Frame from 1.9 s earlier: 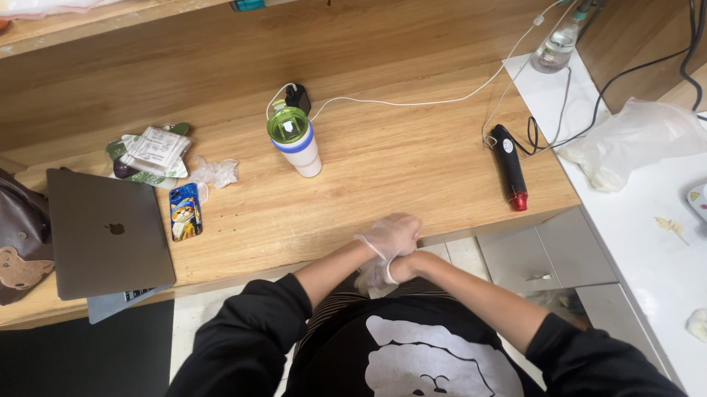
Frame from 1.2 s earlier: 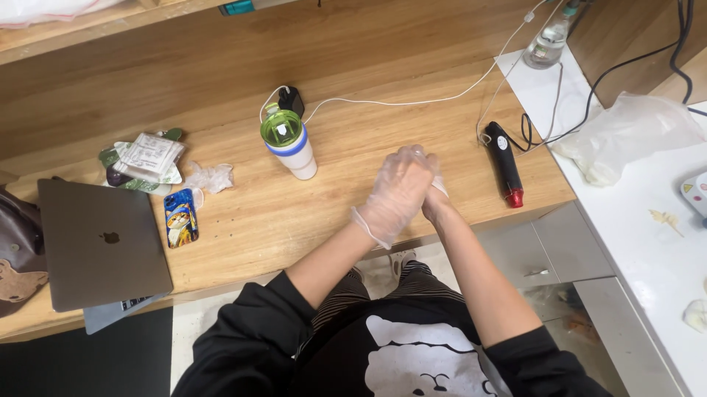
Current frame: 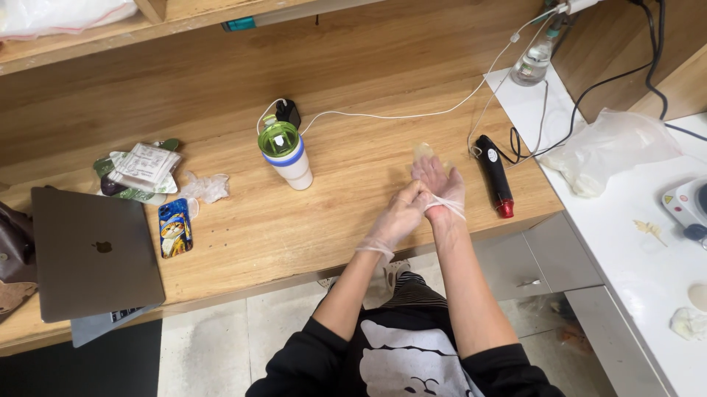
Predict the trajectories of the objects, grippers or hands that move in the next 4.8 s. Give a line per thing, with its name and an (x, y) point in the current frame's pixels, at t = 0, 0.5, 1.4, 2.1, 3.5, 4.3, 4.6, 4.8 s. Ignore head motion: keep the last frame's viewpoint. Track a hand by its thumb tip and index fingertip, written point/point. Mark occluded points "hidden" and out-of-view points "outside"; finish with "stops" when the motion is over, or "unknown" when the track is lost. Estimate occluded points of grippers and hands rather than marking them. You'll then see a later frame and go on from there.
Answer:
left hand: (427, 196)/(430, 202) (445, 202)/(437, 204) (437, 184)/(438, 151) (589, 214)/(581, 215) (661, 168)/(682, 156) (704, 168)/(706, 170) (705, 200)/(696, 205) outside/(701, 214)
right hand: (457, 165)/(434, 154) (471, 162)/(441, 149) (444, 146)/(404, 151) (566, 164)/(509, 176) outside outside outside outside

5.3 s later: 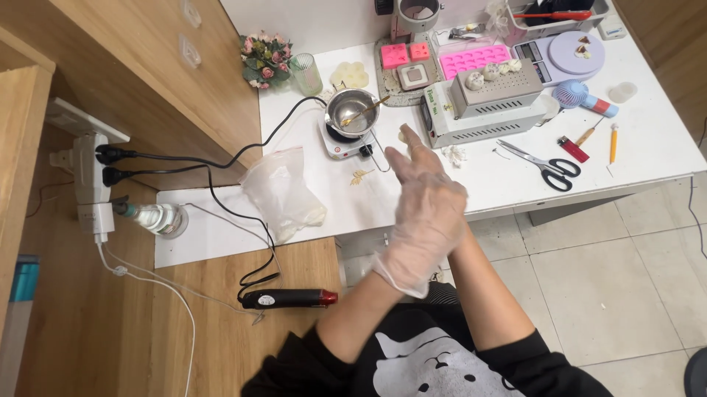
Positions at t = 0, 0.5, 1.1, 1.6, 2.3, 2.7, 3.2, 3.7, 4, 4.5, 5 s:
left hand: (448, 200)/(447, 195) (540, 213)/(535, 197) (578, 178)/(574, 170) (535, 151)/(544, 153) (368, 203)/(373, 208) (365, 204)/(370, 211) (382, 191)/(385, 200) (387, 190)/(390, 199) (387, 167)/(381, 180) (348, 162)/(355, 162) (328, 171)/(327, 170)
right hand: (389, 161)/(398, 123) (504, 101)/(477, 97) (613, 49)/(595, 33) (526, 40)/(509, 27) (377, 167)/(383, 170) (374, 158)/(375, 166) (381, 158)/(382, 163) (379, 158)/(383, 167) (385, 154)/(386, 163) (422, 137)/(411, 145) (448, 129)/(437, 134)

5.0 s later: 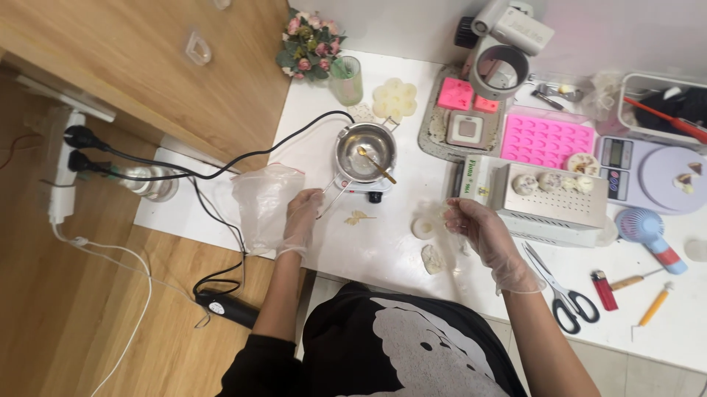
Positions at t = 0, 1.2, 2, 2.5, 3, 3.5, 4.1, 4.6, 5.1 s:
small steel melting pot with wire handle: (366, 152) (362, 170) stops
square pink mold with white filling: (465, 129) (465, 129) (465, 129) (465, 129) (465, 129) (465, 129) (460, 156) (462, 166) (457, 227)
crumpled white tissue: (469, 239) (469, 239) (564, 306) (651, 282) (614, 268) stops
crumpled yellowish tissue wad: (432, 259) (537, 309) (565, 316) (663, 293) (635, 284) (628, 284) stops
left hand: (321, 193)/(320, 189) (461, 296)/(445, 263) (618, 364)/(633, 326) outside unknown
right hand: (463, 203)/(449, 200) (571, 323)/(555, 315) (628, 334)/(599, 320) outside outside outside/(702, 305) (682, 291)/(657, 289) outside/(690, 310) outside/(706, 343)

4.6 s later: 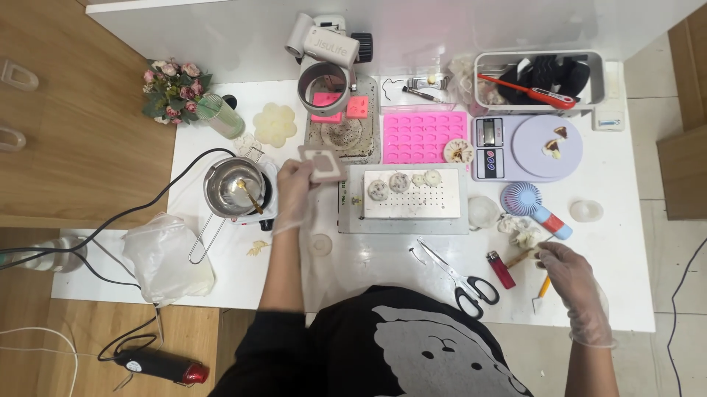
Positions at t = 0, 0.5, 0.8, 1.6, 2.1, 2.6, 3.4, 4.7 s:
square pink mold with white filling: (323, 164) (290, 242) (318, 263) (214, 289) (98, 282) (123, 217) (141, 210) (135, 214)
yellow-handled scraper tool: (544, 287) (544, 287) (549, 271) (459, 214) (167, 255) (169, 234) (188, 218) (204, 173)
left hand: (309, 165)/(312, 169) (275, 259)/(273, 226) (301, 287)/(293, 242) (228, 322)/(216, 283) (62, 283)/(123, 240) (75, 205)/(133, 183) (107, 198)/(154, 182) (109, 199)/(137, 191)
right hand: (545, 254)/(539, 248) (566, 270)/(569, 273) (545, 271)/(552, 279) (469, 203)/(470, 210) (225, 234)/(207, 224) (188, 219)/(186, 213) (188, 212)/(190, 215) (197, 173)/(206, 184)

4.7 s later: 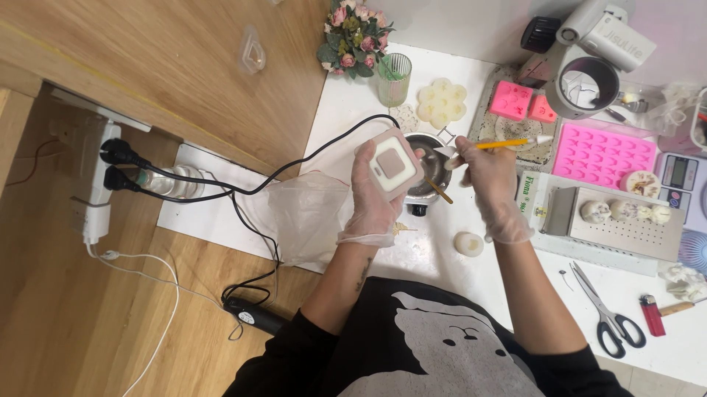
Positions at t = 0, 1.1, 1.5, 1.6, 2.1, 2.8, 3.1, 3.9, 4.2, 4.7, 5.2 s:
square pink mold with white filling: (391, 164) (429, 172) (424, 145) (427, 144) (426, 138) (404, 135) (408, 142) (414, 140) (413, 139) (404, 143) (400, 148)
yellow-handled scraper tool: (499, 144) (552, 162) (505, 205) (507, 201) (528, 197) (541, 179) (514, 181) (516, 181) (514, 179) (497, 186) (488, 193)
left hand: (369, 139)/(380, 137) (391, 137)/(437, 128) (374, 118)/(422, 90) (378, 112)/(428, 86) (371, 128)/(418, 93) (384, 146)/(390, 90) (388, 159)/(404, 98) (392, 162)/(412, 97) (392, 159)/(411, 96) (389, 167)/(400, 105) (391, 171)/(397, 118)
right hand: (462, 138)/(462, 152) (517, 155)/(514, 149) (462, 194)/(470, 191) (463, 194)/(469, 191) (488, 175)/(486, 171) (496, 160)/(490, 158) (475, 176)/(470, 171) (479, 179)/(474, 176) (478, 178)/(473, 173) (462, 174)/(459, 171) (454, 173)/(451, 168)

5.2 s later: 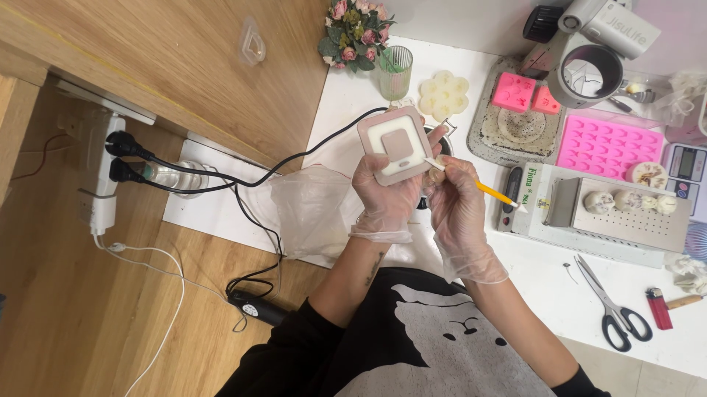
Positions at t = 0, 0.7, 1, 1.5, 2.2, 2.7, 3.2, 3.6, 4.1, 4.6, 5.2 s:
square pink mold with white filling: (395, 144) (394, 148) (396, 150) (396, 152) (394, 151) (380, 154) (380, 159) (378, 156) (388, 156) (425, 157) (439, 177)
yellow-handled scraper tool: (484, 187) (485, 190) (483, 190) (489, 191) (486, 178) (487, 133) (479, 136) (481, 133) (511, 134) (539, 155) (532, 152)
left hand: (387, 168)/(392, 115) (384, 167)/(393, 116) (386, 170)/(396, 120) (387, 169)/(392, 122) (385, 171)/(387, 123) (382, 162)/(374, 133) (385, 161)/(377, 139) (383, 161)/(375, 142) (372, 149)/(384, 133) (393, 145)/(427, 112) (414, 149)/(446, 138)
right hand: (450, 169)/(447, 163) (449, 174)/(449, 170) (452, 172)/(450, 166) (456, 176)/(455, 172) (451, 165)/(448, 159) (445, 141)/(449, 148) (449, 148)/(454, 153) (453, 145)/(458, 150) (495, 121)/(480, 137) (538, 145)/(492, 153) (516, 151)/(512, 151)

